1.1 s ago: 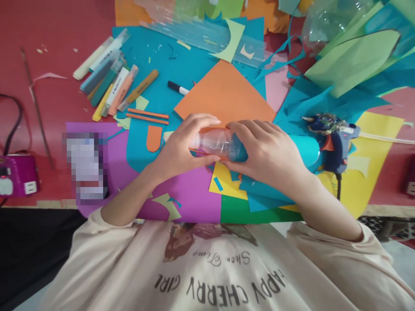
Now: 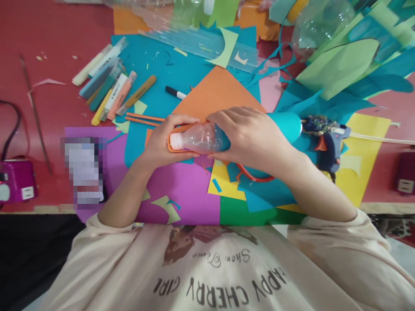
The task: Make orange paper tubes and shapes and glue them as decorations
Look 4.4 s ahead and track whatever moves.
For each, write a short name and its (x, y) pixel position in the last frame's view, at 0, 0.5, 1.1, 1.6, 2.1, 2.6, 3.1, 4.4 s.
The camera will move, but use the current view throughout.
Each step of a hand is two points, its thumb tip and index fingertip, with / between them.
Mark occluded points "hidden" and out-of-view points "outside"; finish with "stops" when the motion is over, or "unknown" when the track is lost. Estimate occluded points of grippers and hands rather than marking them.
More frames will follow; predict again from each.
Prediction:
plastic bottle wrapped in teal and orange paper: (237, 135) (230, 124) (230, 124) (230, 125) (248, 135) (249, 133) (247, 134) (244, 139)
left hand: (201, 160)/(194, 120) (201, 153)/(194, 116) (200, 153)/(194, 118) (200, 153)/(192, 116) (200, 159)/(193, 113) (195, 147)/(194, 122) (196, 148)/(194, 126) (204, 155)/(205, 130)
right hand: (203, 151)/(210, 130) (201, 145)/(200, 117) (202, 143)/(201, 120) (202, 142)/(201, 123) (213, 147)/(218, 125) (212, 147)/(220, 122) (212, 149)/(221, 126) (214, 148)/(214, 132)

